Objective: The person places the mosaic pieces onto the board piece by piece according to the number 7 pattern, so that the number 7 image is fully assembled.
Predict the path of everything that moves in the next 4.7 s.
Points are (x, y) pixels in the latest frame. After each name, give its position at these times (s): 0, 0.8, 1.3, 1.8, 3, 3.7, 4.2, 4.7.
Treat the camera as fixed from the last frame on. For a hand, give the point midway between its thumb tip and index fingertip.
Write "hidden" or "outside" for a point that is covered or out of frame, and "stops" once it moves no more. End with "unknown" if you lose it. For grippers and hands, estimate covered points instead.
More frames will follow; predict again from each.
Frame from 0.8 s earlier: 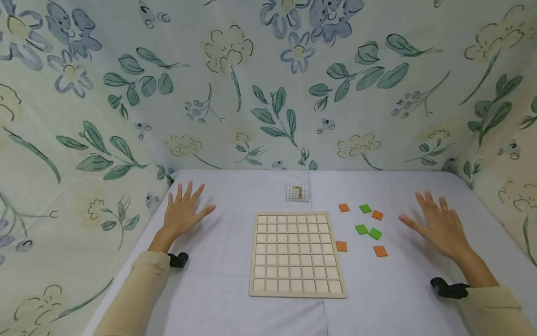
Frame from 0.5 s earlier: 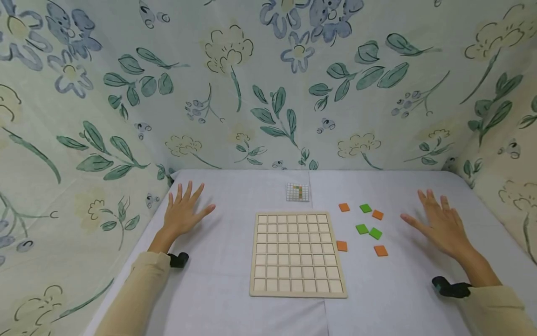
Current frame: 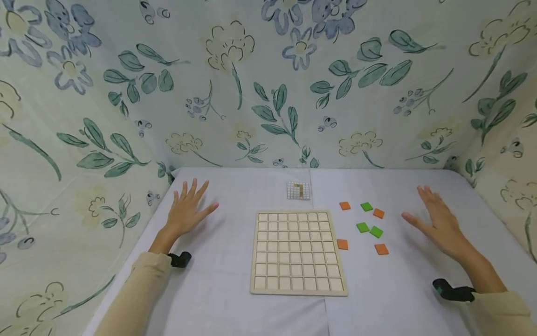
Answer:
orange square mosaic tile: (342, 245) (342, 245) (342, 245) (342, 245) (342, 244) (343, 244) (346, 236) (341, 230)
left hand: (215, 194) (235, 206) (253, 216) (261, 225) (262, 236) unknown
right hand: (419, 202) (391, 215) (368, 226) (356, 238) (350, 247) (352, 245) (354, 239) (349, 233)

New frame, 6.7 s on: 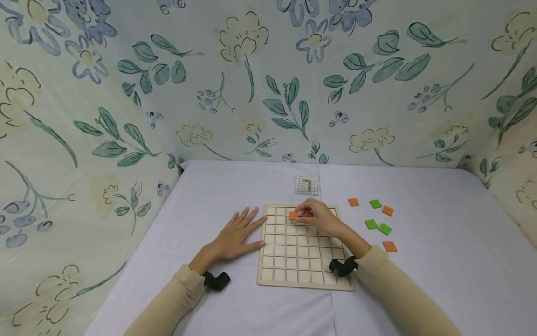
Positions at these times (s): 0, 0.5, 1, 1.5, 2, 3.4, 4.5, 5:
right hand: (300, 217) (298, 219) (297, 221) (303, 215) (331, 210) (378, 225) (381, 227) (382, 218)

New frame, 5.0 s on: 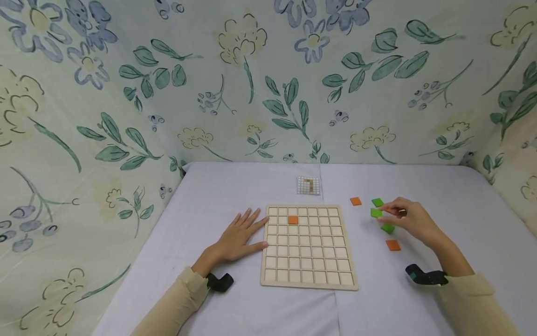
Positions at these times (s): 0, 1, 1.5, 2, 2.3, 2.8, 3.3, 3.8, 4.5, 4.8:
green square mosaic tile: (376, 213) (342, 208) (321, 211) (307, 216) (305, 217) stops
right hand: (384, 216) (351, 212) (328, 214) (314, 219) (311, 220) (310, 221) (309, 222) (309, 221) (341, 213) (363, 217)

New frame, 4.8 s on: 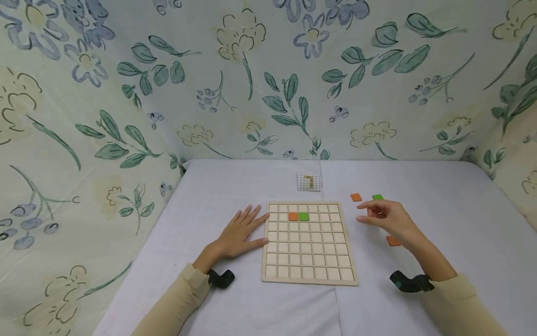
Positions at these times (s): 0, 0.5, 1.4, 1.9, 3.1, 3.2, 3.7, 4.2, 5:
orange square mosaic tile: (393, 241) (393, 241) (393, 241) (393, 241) (380, 224) (376, 222) (355, 214) (337, 212) (318, 212)
right hand: (363, 214) (389, 228) (400, 243) (400, 243) (387, 227) (383, 225) (360, 217) (343, 215) (323, 214)

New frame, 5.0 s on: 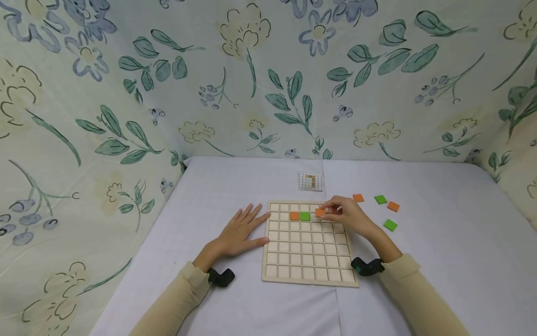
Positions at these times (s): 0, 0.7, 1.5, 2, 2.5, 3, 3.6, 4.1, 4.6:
right hand: (325, 215) (322, 217) (321, 216) (341, 209) (376, 212) (397, 219) (399, 227) stops

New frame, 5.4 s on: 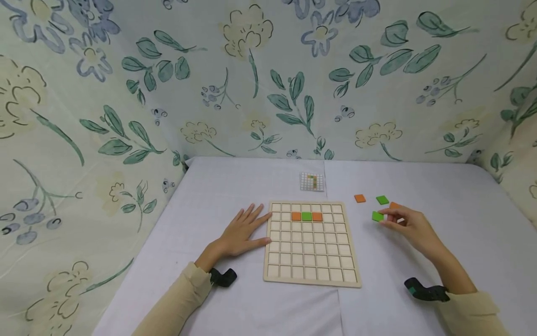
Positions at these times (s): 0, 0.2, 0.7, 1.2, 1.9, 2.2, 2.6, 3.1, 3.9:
green square mosaic tile: (378, 217) (368, 215) (344, 214) (327, 217) (319, 223) stops
right hand: (385, 219) (375, 218) (351, 217) (332, 219) (325, 225) (324, 227) (325, 227) (336, 212) (364, 195)

